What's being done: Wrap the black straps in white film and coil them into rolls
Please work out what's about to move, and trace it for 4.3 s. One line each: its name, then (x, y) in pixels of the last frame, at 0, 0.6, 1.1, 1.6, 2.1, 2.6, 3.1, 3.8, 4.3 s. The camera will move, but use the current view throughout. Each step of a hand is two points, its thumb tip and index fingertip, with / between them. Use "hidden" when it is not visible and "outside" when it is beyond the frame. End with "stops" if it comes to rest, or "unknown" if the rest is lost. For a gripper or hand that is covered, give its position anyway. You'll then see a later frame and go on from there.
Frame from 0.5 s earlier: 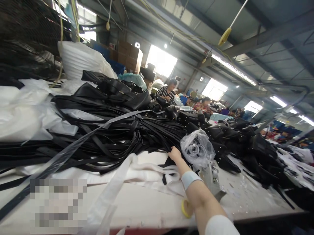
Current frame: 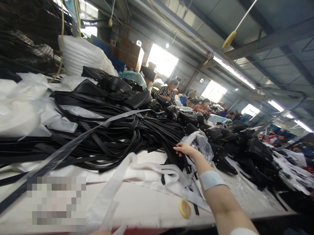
black strap: (174, 148) (189, 145) (202, 152) (215, 157) (153, 213) (145, 217) (145, 215) (143, 220) (141, 225)
translucent white film sleeve: hidden (120, 227) (127, 227) (129, 232) outside outside outside outside outside
right hand: (173, 149)/(175, 150) (195, 153)/(197, 157) (207, 153)/(212, 166) (249, 168)/(241, 169) (171, 201)/(163, 195) (163, 204)/(155, 198) (161, 197)/(154, 193) (158, 200)/(152, 198) (150, 213)/(145, 206)

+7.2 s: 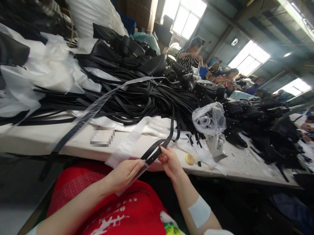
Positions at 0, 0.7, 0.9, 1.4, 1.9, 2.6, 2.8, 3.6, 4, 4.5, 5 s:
black strap: (155, 146) (158, 142) (153, 151) (155, 145) (159, 167) (150, 148) (151, 152) (148, 155) (152, 150) (147, 164) (151, 149)
black strap: (159, 151) (165, 140) (156, 150) (158, 145) (161, 169) (153, 150) (155, 153) (151, 156) (154, 150) (149, 165) (153, 148)
translucent white film sleeve: (135, 171) (129, 183) (138, 166) (139, 160) (147, 168) (139, 163) (138, 169) (143, 161) (143, 159) (141, 173) (145, 155)
translucent white film sleeve: (140, 172) (133, 183) (140, 167) (142, 161) (149, 170) (143, 166) (143, 172) (146, 162) (146, 160) (143, 174) (147, 155)
left hand: (145, 164)/(150, 168) (142, 155)/(142, 170) (139, 158)/(138, 170) (139, 153)/(139, 163) (143, 163)/(146, 171) (144, 143)/(150, 152) (144, 150)/(152, 163) (145, 152)/(147, 162) (143, 151)/(145, 163) (147, 163)/(148, 175) (147, 157)/(146, 167)
right hand: (160, 149)/(157, 148) (145, 145)/(135, 153) (165, 129)/(164, 129) (165, 125)/(163, 126) (190, 152)/(180, 160) (156, 129)/(149, 136) (152, 137)/(149, 134) (155, 134)/(148, 135) (162, 123)/(158, 125) (153, 138)/(147, 142) (152, 136)/(142, 143)

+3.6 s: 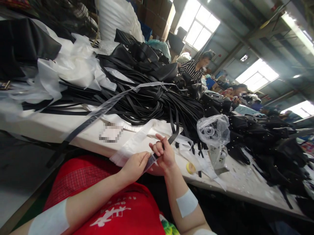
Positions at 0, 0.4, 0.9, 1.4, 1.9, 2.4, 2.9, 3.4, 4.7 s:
black strap: (155, 157) (158, 152) (153, 166) (157, 151) (169, 165) (160, 148) (157, 150) (165, 151) (237, 103)
black strap: (157, 158) (160, 153) (154, 167) (159, 151) (170, 167) (162, 149) (159, 151) (166, 152) (241, 106)
translucent white film sleeve: (149, 162) (148, 161) (145, 174) (150, 156) (151, 175) (147, 161) (147, 162) (150, 162) (204, 130)
translucent white film sleeve: (151, 163) (151, 161) (147, 175) (153, 157) (154, 177) (150, 161) (149, 163) (152, 163) (207, 133)
left hand: (151, 153)/(152, 164) (150, 153)/(149, 164) (152, 165)/(151, 177) (153, 159)/(150, 169) (153, 178)/(149, 189) (151, 155)/(149, 169) (149, 158)/(147, 172) (153, 158)/(150, 173) (245, 101)/(221, 126)
right hand: (163, 138)/(156, 138) (171, 128)/(166, 129) (161, 141)/(155, 144) (160, 139)/(149, 144) (198, 135)/(192, 142) (172, 126)/(168, 129) (164, 132)/(160, 130) (181, 123)/(170, 122) outside/(253, 71)

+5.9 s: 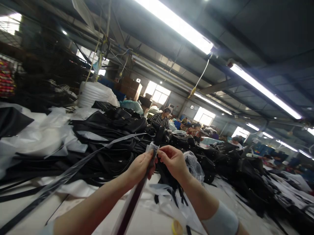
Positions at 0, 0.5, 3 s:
black strap: (151, 157) outside (154, 185)
black strap: (153, 158) outside (114, 140)
translucent white film sleeve: (139, 186) outside (154, 185)
translucent white film sleeve: (141, 187) outside (114, 140)
left hand: (154, 149)/(155, 163) (139, 183)/(137, 195) (71, 166)/(65, 169)
right hand: (156, 152)/(157, 155) (140, 178)/(143, 181) (145, 157)/(150, 160)

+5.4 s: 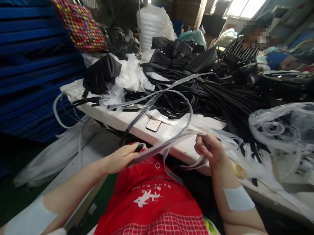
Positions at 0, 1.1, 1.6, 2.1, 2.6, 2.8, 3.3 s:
black strap: (164, 153) (153, 140) (158, 143) (161, 131) (168, 134) (170, 145) (163, 150)
black strap: (186, 108) (183, 87) (177, 90) stops
translucent white film sleeve: (166, 160) (156, 156) (166, 136) (165, 136) (174, 144) (174, 145) (169, 147)
translucent white film sleeve: (186, 108) (198, 84) (191, 90) stops
left hand: (142, 151)/(146, 152) (158, 142)/(165, 141) (163, 141)/(167, 155) (147, 122)/(151, 128) (169, 131)/(173, 130) (173, 150)/(166, 159) (164, 139)/(164, 159)
right hand: (208, 133)/(197, 148) (225, 78)/(228, 78) (171, 139)/(169, 142) (168, 144)/(169, 148) (167, 151)/(171, 149) (177, 142)/(177, 141) (167, 148)/(166, 144)

